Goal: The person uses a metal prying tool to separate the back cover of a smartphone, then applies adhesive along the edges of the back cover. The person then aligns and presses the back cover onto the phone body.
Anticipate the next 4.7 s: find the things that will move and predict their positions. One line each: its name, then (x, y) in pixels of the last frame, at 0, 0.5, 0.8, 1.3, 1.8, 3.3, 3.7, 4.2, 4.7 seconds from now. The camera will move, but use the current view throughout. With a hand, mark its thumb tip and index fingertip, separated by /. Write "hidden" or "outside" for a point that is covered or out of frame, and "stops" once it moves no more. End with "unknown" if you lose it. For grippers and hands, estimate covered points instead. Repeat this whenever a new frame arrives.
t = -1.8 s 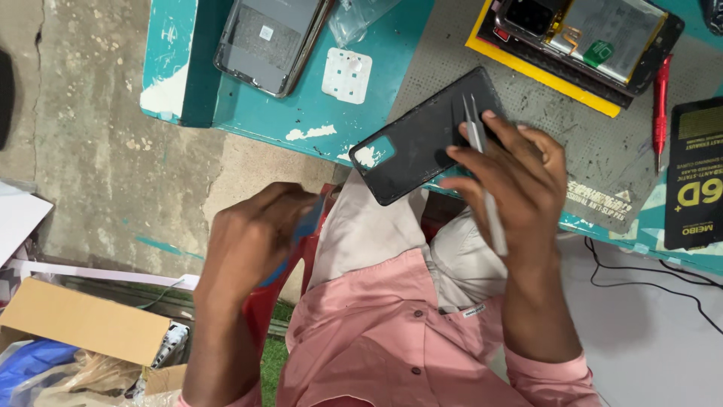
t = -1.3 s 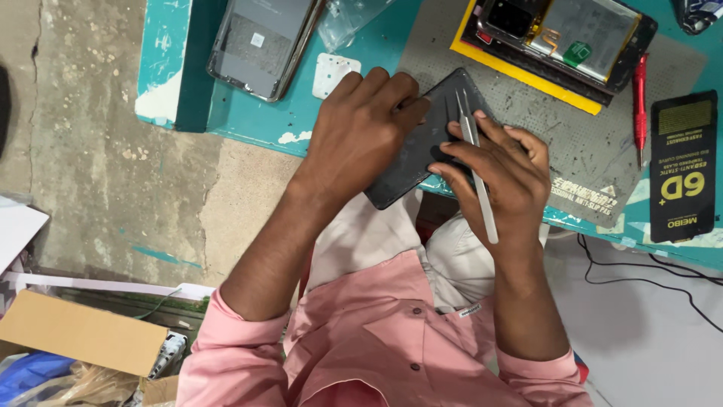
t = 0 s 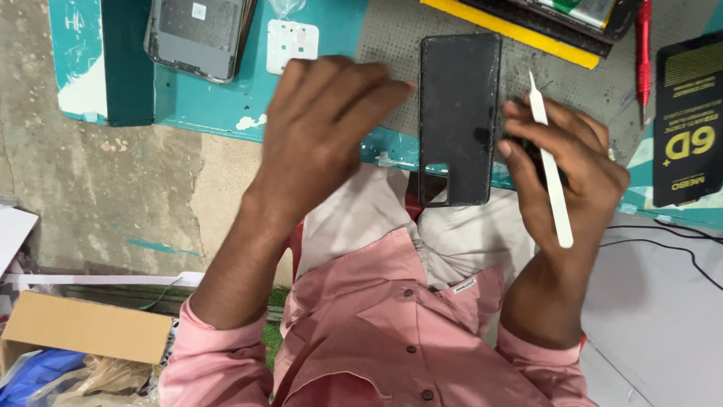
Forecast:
black phone back cover: (458, 120) (437, 112) (412, 118) (417, 124) (422, 140) (429, 133) stops
metal tweezers: (549, 161) (509, 203) (555, 173) (470, 145) (516, 174) (500, 151) (500, 146) (510, 144) (506, 142)
left hand: (372, 103)/(402, 80) (397, 146)/(396, 118) (401, 176)/(401, 165) (401, 154)/(405, 110) (447, 173)/(409, 72) (462, 181)/(411, 42) (462, 179)/(408, 37) stops
right hand: (497, 142)/(514, 122) (477, 183)/(481, 187) (515, 145)/(534, 144) (430, 152)/(450, 123) (468, 175)/(479, 134) (492, 144)/(486, 127) (488, 136)/(485, 122) (493, 124)/(491, 111) (490, 127)/(485, 112)

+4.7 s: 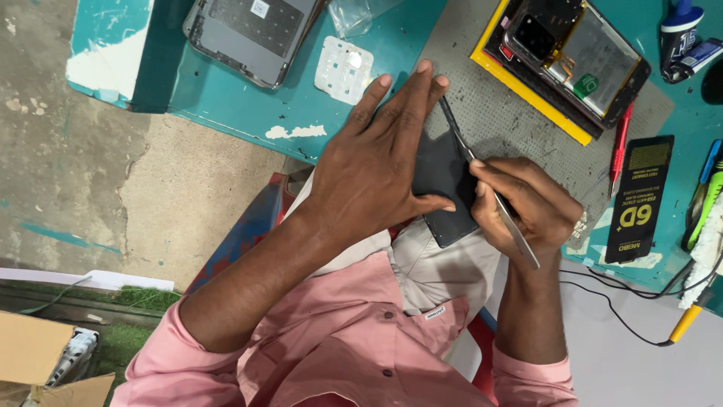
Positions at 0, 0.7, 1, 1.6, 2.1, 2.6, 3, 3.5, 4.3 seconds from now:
metal tweezers: (493, 191) (498, 193) (493, 190) (501, 184) (488, 174) (482, 161) (489, 169) (483, 165) (487, 159)
left hand: (448, 214)/(430, 75) (447, 212)/(431, 74) (445, 213)/(428, 75) (446, 214)/(428, 73) (445, 214)/(425, 72) (446, 213)/(414, 57) (437, 207)/(418, 80) (441, 207)/(424, 85) (422, 209)/(429, 91)
right hand: (480, 174)/(479, 161) (481, 171)/(480, 159) (479, 170)/(478, 157) (487, 168)/(487, 155) (474, 158)/(475, 141) (466, 142)/(464, 122) (478, 153)/(478, 134) (471, 148)/(471, 132) (468, 146)/(465, 126)

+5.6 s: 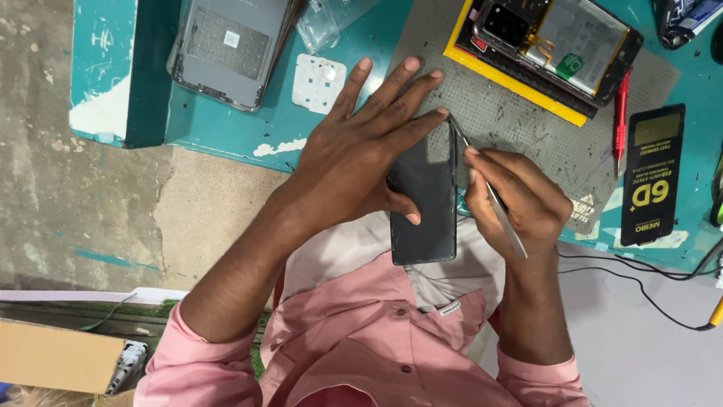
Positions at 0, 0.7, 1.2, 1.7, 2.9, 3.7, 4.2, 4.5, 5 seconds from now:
black phone back cover: (423, 189) (424, 190) (423, 189) (420, 188) (410, 179) (413, 182) (402, 161) (376, 123) (371, 142)
metal tweezers: (488, 187) (498, 200) (493, 190) (516, 170) (452, 177) (457, 177) (473, 211) (507, 218) (493, 239)
left hand: (405, 222)/(444, 115) (408, 224)/(445, 113) (405, 223)/(444, 114) (405, 222)/(442, 114) (434, 110)/(431, 108) (318, 192)/(297, 206) (413, 212)/(409, 141) (396, 175)/(420, 127) (428, 205)/(403, 123)
right hand: (476, 169)/(475, 151) (481, 176)/(482, 161) (477, 169)/(477, 153) (484, 149)/(478, 138) (419, 184)/(439, 174) (421, 181)/(435, 176) (437, 194)/(451, 184) (492, 211)/(509, 176) (481, 222)/(491, 204)

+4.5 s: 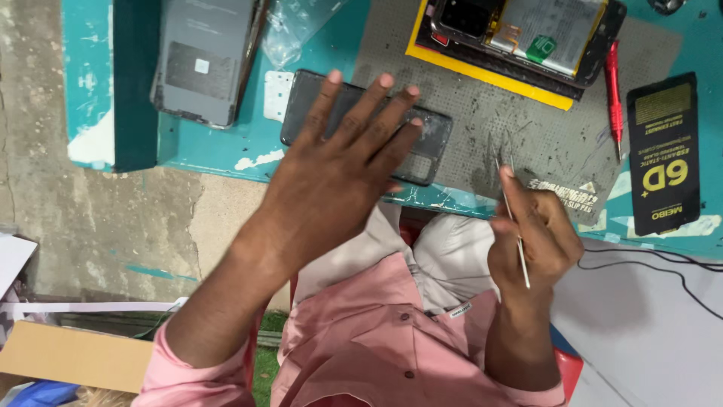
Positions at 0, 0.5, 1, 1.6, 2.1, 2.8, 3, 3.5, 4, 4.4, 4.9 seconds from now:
black phone back cover: (366, 127) (362, 146) (343, 135) (347, 136) (346, 136) (348, 132) (350, 131) (348, 132) (349, 135) stops
metal tweezers: (511, 213) (497, 233) (489, 227) (452, 217) (448, 206) (461, 207) (476, 211) (466, 204) (466, 200) (478, 200) (456, 188)
left hand: (392, 177)/(410, 126) (425, 204)/(393, 124) (415, 167)/(411, 117) (416, 165)/(411, 118) (419, 166)/(414, 118) (419, 165)/(425, 119) (421, 167)/(430, 121) (419, 168)/(427, 128) stops
right hand: (493, 206)/(510, 168) (484, 218)/(493, 198) (478, 197)/(486, 187) (448, 192)/(447, 178) (442, 180)/(442, 166) (452, 175)/(458, 163) (467, 184)/(473, 172) (455, 177)/(460, 165) (451, 171)/(456, 156) (464, 170)/(468, 155) (447, 162)/(449, 146)

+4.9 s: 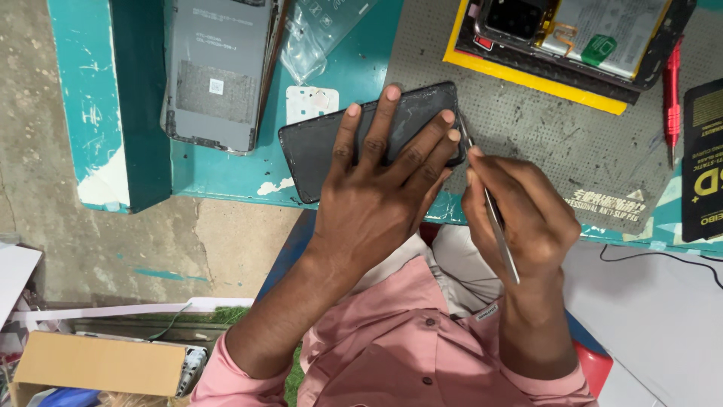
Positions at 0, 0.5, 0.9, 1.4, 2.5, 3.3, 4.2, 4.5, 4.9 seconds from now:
black phone back cover: (372, 141) (371, 137) (369, 135) (376, 138) (377, 137) (380, 133) stops
metal tweezers: (488, 198) (547, 196) (558, 157) (567, 160) stops
left hand: (444, 173)/(454, 132) (444, 167)/(441, 127) (444, 169)/(431, 115) (451, 172)/(439, 119) (453, 169)/(439, 114) (453, 169)/(443, 114) (457, 169)/(451, 116) (456, 168)/(465, 116) (455, 166)/(462, 117)
right hand: (474, 167)/(478, 152) (515, 164)/(537, 139) (592, 167)/(548, 127) (487, 142)/(456, 133) (500, 148)/(480, 120) (500, 130)/(487, 107) (474, 116)/(495, 102) (476, 112)/(500, 99) (524, 105)/(544, 99)

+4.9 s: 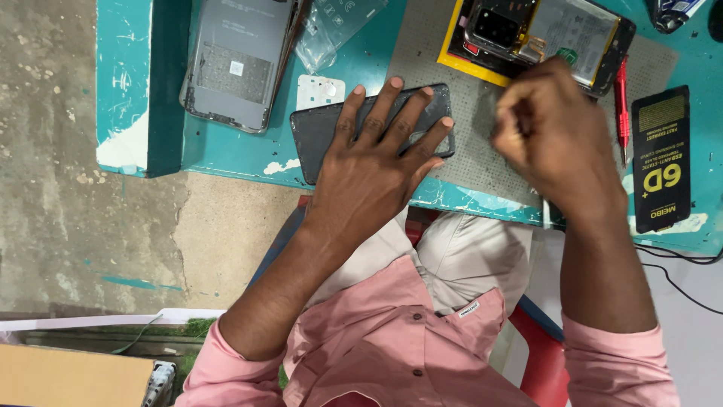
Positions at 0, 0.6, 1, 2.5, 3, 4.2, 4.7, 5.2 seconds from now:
black phone back cover: (373, 133) (367, 134) (367, 133) (366, 134) (374, 135) (396, 123) (392, 127) (405, 132)
blue glue tube: (676, 12) (676, 12) (676, 12) (676, 12) (676, 12) (676, 12) outside hidden
left hand: (439, 168)/(447, 123) (435, 170)/(433, 111) (435, 167)/(423, 108) (434, 170)/(437, 130) (436, 166)/(423, 109) (366, 129)/(361, 93) (415, 179)/(400, 135) (410, 186)/(419, 160)
right hand: (500, 116)/(517, 111) (600, 196)/(603, 205) (474, 141)/(463, 119) (516, 168)/(531, 169) (471, 186)/(490, 157) (462, 107)/(471, 67) (635, 7)/outside unknown

